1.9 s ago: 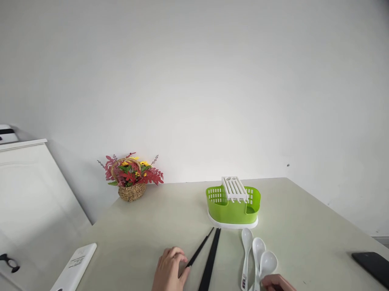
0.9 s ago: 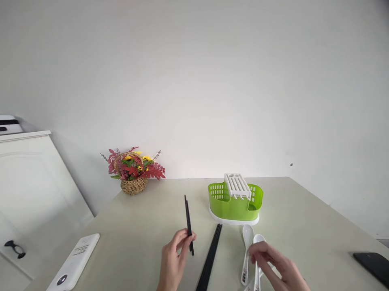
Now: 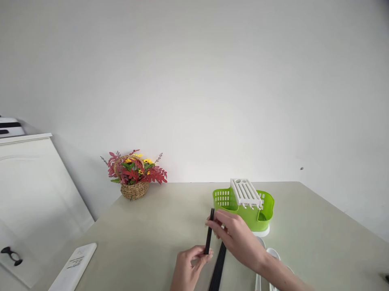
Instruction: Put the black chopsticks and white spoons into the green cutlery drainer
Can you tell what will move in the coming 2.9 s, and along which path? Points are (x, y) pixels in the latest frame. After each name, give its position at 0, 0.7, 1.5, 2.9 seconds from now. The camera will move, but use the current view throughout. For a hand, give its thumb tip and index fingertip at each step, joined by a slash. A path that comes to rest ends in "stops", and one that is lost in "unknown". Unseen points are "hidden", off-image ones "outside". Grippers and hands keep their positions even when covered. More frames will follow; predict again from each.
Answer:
pair of black chopsticks: (209, 233) (227, 190) (229, 193) (229, 193)
left hand: (212, 254)/(213, 251) (201, 248)/(204, 249) (211, 260)/(209, 262) (213, 289)/(220, 288)
right hand: (209, 216)/(219, 231) (224, 172)/(227, 174) (225, 236)/(217, 236) (220, 219)/(220, 231)

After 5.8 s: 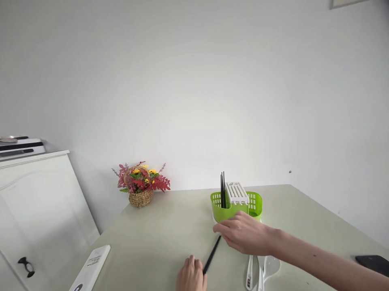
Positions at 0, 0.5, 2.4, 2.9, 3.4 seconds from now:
pair of black chopsticks: hidden (204, 240) (217, 192) stops
right hand: (226, 231)/(220, 234) (225, 212)/(222, 211) (217, 171)/(221, 178) (220, 172)/(221, 171) (248, 229)/(252, 235)

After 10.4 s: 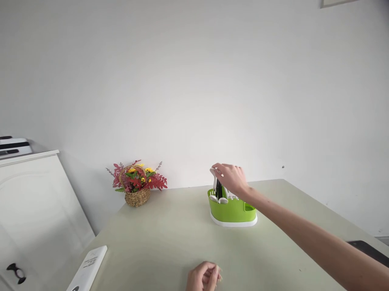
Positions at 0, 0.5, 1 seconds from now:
right hand: (215, 169)/(213, 170) (205, 197)/(206, 190) (209, 200)/(211, 194)

